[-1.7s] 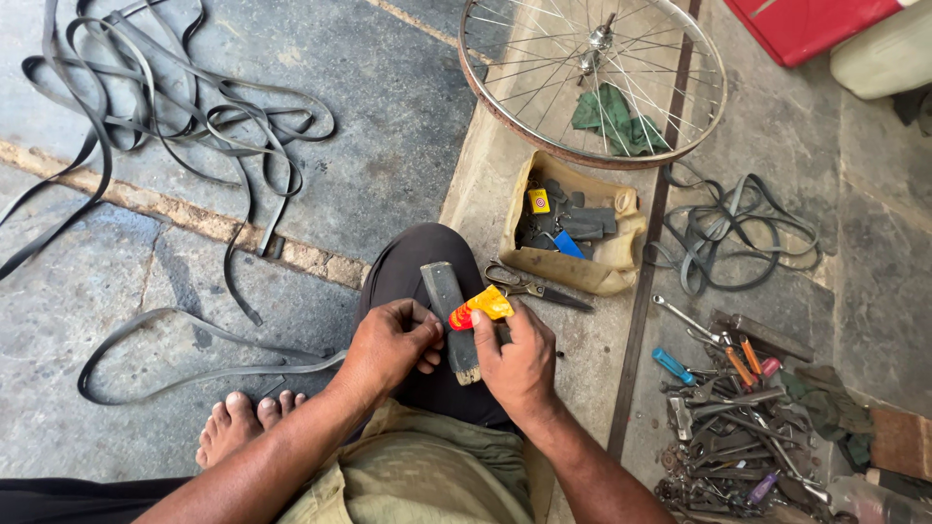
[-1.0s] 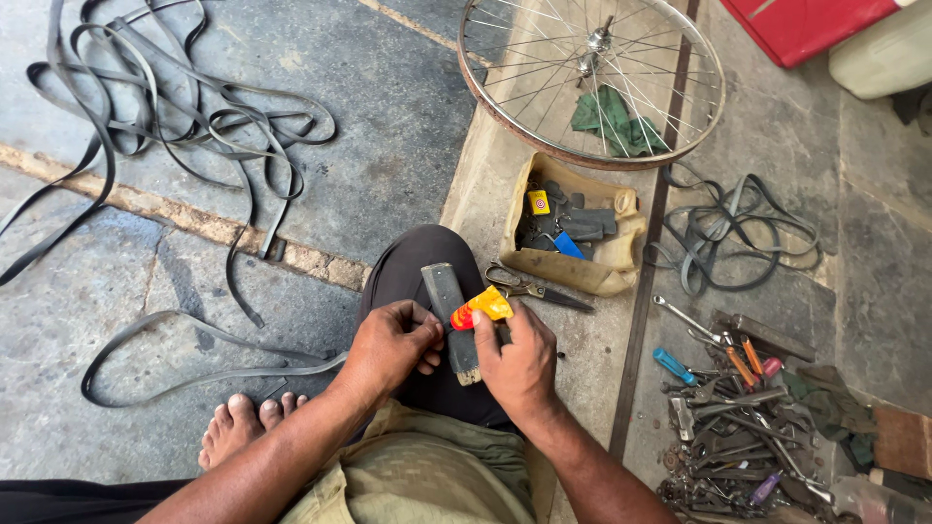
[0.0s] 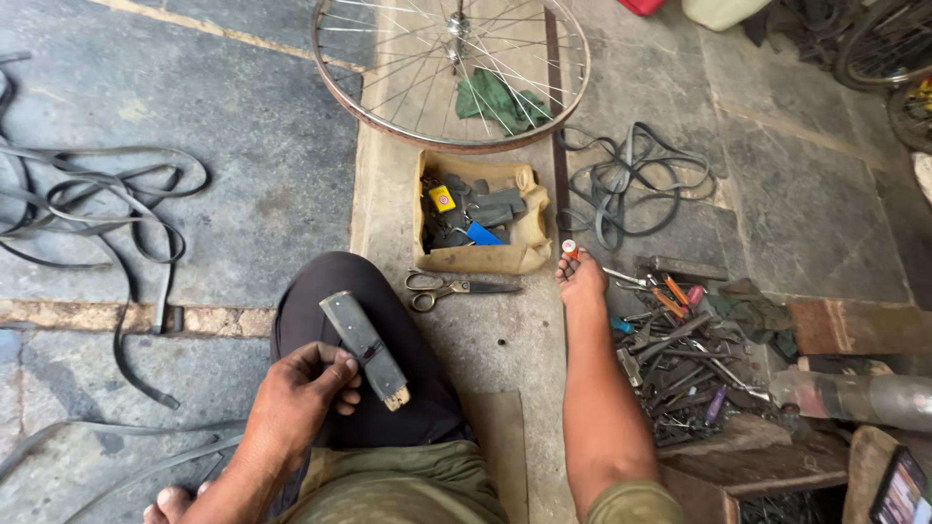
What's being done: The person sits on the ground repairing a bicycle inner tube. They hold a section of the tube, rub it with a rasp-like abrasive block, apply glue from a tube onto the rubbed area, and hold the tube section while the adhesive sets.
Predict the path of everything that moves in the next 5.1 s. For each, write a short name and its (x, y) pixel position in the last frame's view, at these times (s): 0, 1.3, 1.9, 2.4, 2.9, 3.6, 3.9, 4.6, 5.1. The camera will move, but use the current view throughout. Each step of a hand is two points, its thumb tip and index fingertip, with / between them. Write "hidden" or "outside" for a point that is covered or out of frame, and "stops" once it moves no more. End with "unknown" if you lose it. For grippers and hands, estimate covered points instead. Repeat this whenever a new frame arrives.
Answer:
red and yellow glue tube: (569, 253) (554, 235) stops
dark gray abrasive block: (366, 348) (366, 348) (366, 348) (366, 348) (366, 348) (366, 348) (366, 348) (366, 348) (444, 307)
gray rubber strip loop: (80, 424) (53, 426) (53, 428) (53, 427) (48, 428) (47, 428) (47, 429) (47, 428) outside
left hand: (348, 360)/(353, 369) (368, 356)/(369, 367) (368, 353)/(371, 364) (368, 353)/(371, 364) (370, 352)/(372, 364) (370, 349)/(374, 362) (371, 350)/(373, 363) (367, 349)/(371, 359) (87, 284)/(88, 289)
right hand: (582, 234)/(572, 233) (391, 396)/(385, 346) (386, 404)/(385, 345) (382, 403)/(384, 346) (391, 385)/(392, 339) (384, 399)/(381, 346) (385, 397)/(383, 346) (400, 365)/(415, 315) (457, 338)/(476, 280)

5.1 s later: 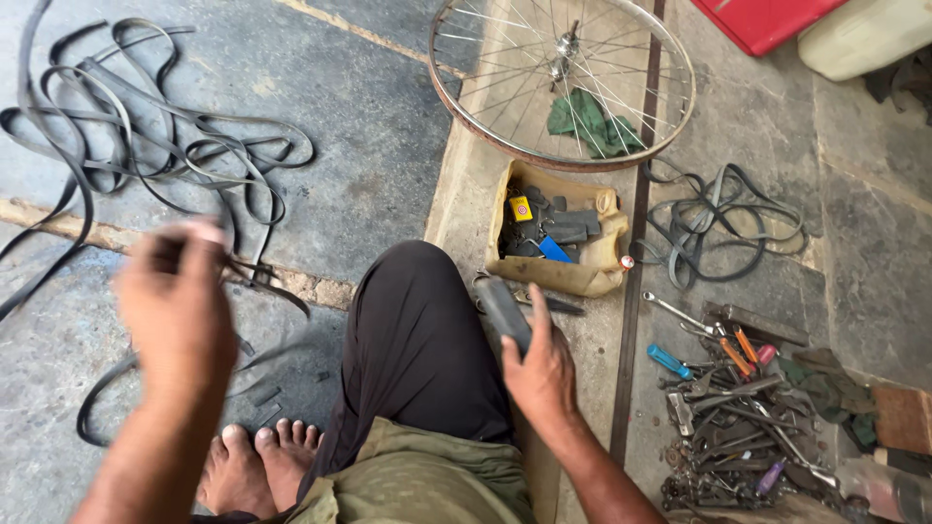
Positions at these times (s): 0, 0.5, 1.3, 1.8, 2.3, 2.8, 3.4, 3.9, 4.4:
dark gray abrasive block: (504, 313) (501, 324) (493, 354) stops
gray rubber strip loop: (109, 376) (72, 418) (82, 396) stops
left hand: (211, 231)/(210, 235) (138, 247)/(142, 246) (235, 263)/(236, 260) (236, 255)/(238, 246) (222, 259)/(223, 250) (241, 257)/(242, 254) stops
right hand: (507, 346)/(538, 293) (474, 321)/(480, 284) (285, 388)/(261, 340) (290, 366)/(269, 320) (270, 411)/(250, 316) (284, 383)/(263, 307) (297, 363)/(275, 311) (293, 378)/(268, 316) (300, 361)/(279, 302)

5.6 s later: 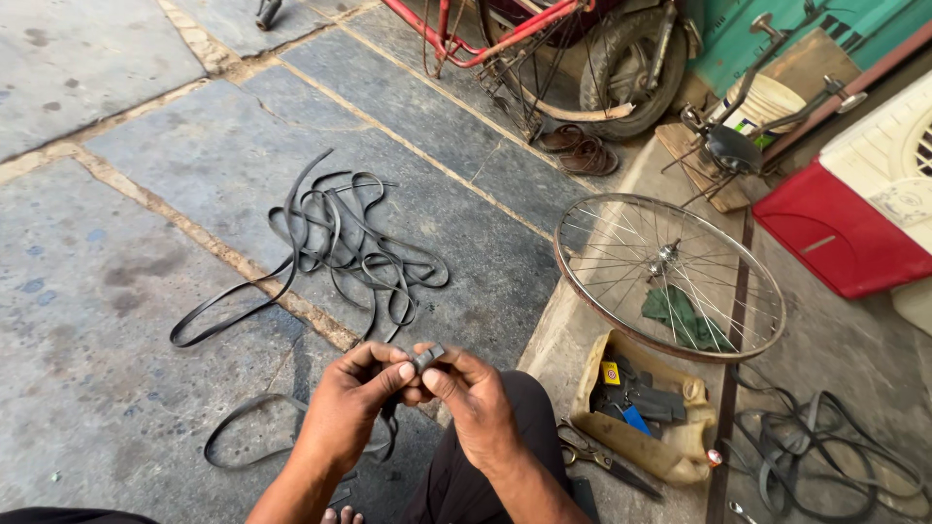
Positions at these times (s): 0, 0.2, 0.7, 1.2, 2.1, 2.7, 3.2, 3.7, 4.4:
gray rubber strip loop: (240, 409) (238, 409) (244, 407) (245, 406) (252, 402) (254, 400) (261, 397) (374, 439) (361, 379)
left hand: (406, 365)/(409, 365) (406, 372)/(408, 370) (414, 381)/(414, 379) (401, 373)/(404, 370) (409, 392)/(418, 384) (407, 395)/(418, 386) (412, 414)/(403, 406) (354, 403)/(348, 412) (460, 377)/(466, 375)
right hand: (430, 375)/(419, 356) (429, 379)/(419, 357) (433, 389)/(430, 375) (452, 384)/(446, 376) (431, 390)/(437, 383) (430, 389)/(436, 385) (421, 401)/(433, 393) (520, 429)/(526, 426) (546, 498)/(569, 474)

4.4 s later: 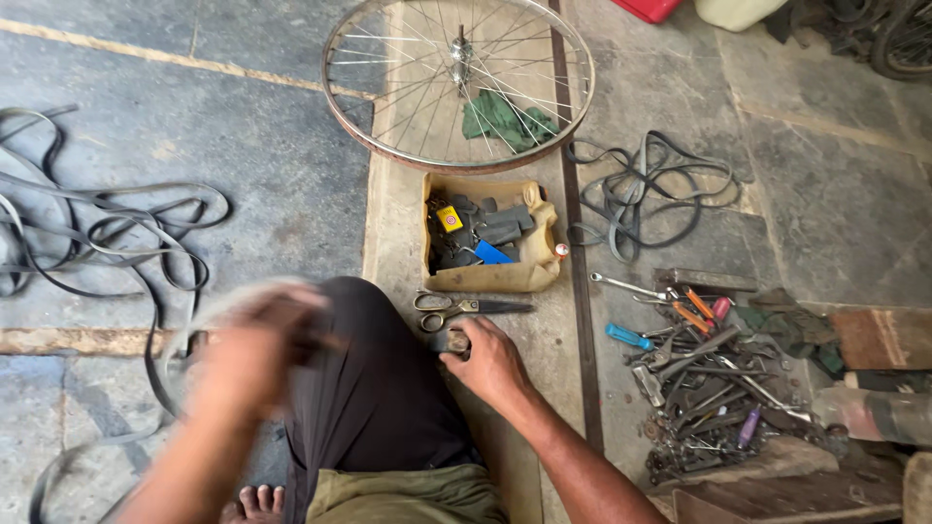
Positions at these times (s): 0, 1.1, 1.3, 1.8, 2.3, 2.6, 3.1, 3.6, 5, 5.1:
gray rubber strip loop: (160, 381) (270, 342) (269, 336) (265, 339) stops
brass-handled scissors: (466, 306) (466, 317) (494, 331) (482, 324) (466, 325) (462, 319) (466, 311) (457, 324) stops
left hand: (291, 309)/(302, 302) (441, 332)/(439, 313) (448, 333)/(453, 316) (451, 339)/(456, 322) (454, 344)/(454, 320) stops
right hand: (448, 356)/(458, 326) (482, 331)/(479, 312) (496, 355)/(499, 336) (483, 363)/(491, 350) (469, 363)/(479, 350) (472, 354)/(484, 347) (468, 354)/(481, 352) (466, 364)/(481, 358) (475, 371)/(485, 358) (473, 372)/(483, 361)

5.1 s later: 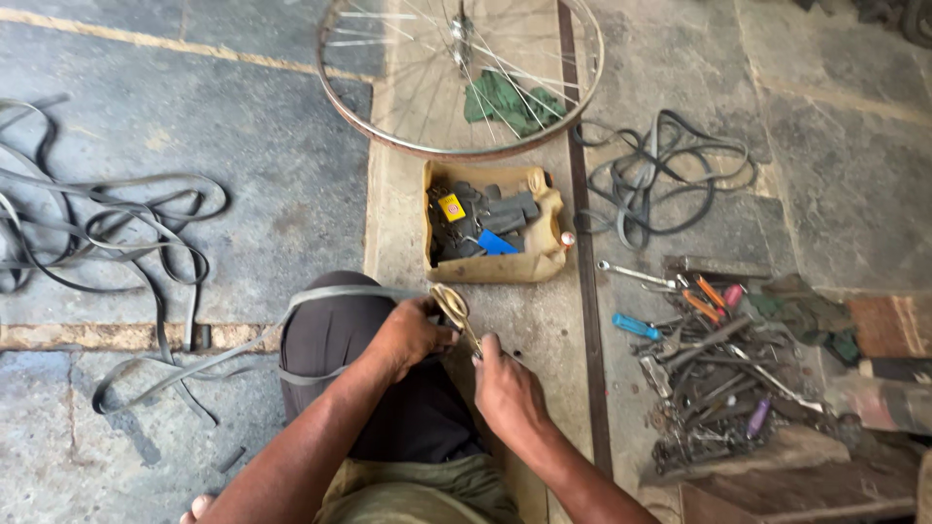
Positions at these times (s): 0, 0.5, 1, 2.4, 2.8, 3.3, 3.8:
dark gray abrasive block: (447, 323) (447, 323) (447, 323) (447, 323) (447, 323) (458, 329) (488, 323)
gray rubber strip loop: (266, 333) (266, 334) (265, 333) (267, 334) (269, 335) (264, 343) (249, 358)
brass-handled scissors: (460, 319) (467, 312) (475, 300) (457, 312) (472, 309) (464, 284) (474, 296)
left hand: (458, 338)/(461, 311) (457, 340)/(462, 314) (456, 340)/(462, 313) (457, 336)/(460, 317) (459, 337)/(461, 315) (455, 333)/(456, 305) (182, 359)/(187, 328)
right hand: (478, 362)/(488, 350) (480, 354)/(492, 340) (478, 353)/(489, 345) (479, 366)/(489, 351) (482, 360)/(494, 344) (442, 337)/(448, 312) (504, 335)/(517, 306)

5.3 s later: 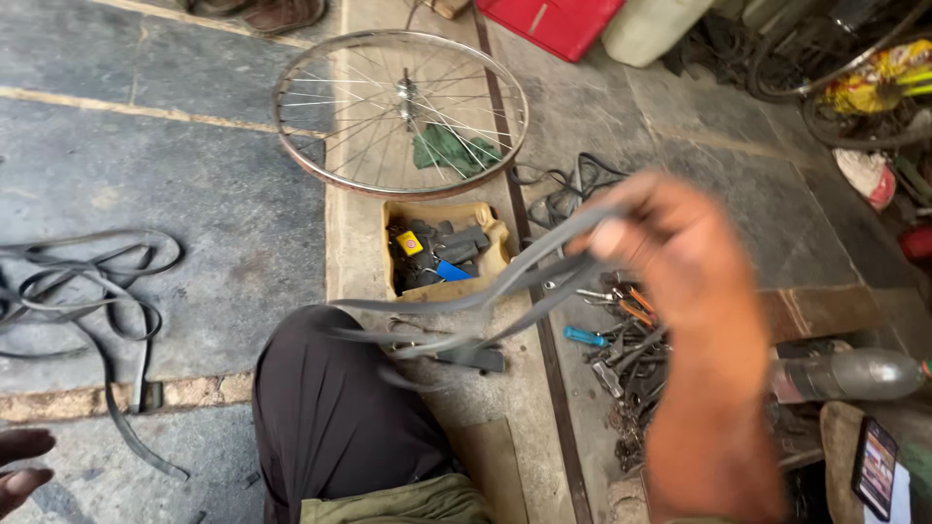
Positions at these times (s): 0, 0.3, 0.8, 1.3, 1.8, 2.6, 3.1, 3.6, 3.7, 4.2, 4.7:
gray rubber strip loop: (517, 277) (672, 164) (575, 200) (575, 200) (575, 200) (575, 200) (575, 200) (575, 200) (575, 200) hidden hidden
long gray rubber strip: (80, 329) (80, 329) (80, 329) (80, 329) (90, 339) (68, 373) outside outside outside (174, 415) (224, 342)
left hand: (99, 424)/(97, 399) (78, 441)/(76, 411) (99, 452)/(82, 439) (136, 462)/(133, 453) (152, 382)/(161, 382) (182, 454)/(191, 448) outside outside outside outside (137, 480)/(120, 476)
right hand: (597, 232)/(593, 221) (721, 93)/(733, 91) (424, 246)/(430, 227) (209, 422)/(211, 403) (216, 428)/(222, 409) (200, 461)/(165, 455) (230, 344)/(227, 337) (377, 150)/(381, 138) (400, 66)/(402, 53) (265, 289)/(233, 261) (139, 477)/(146, 470)

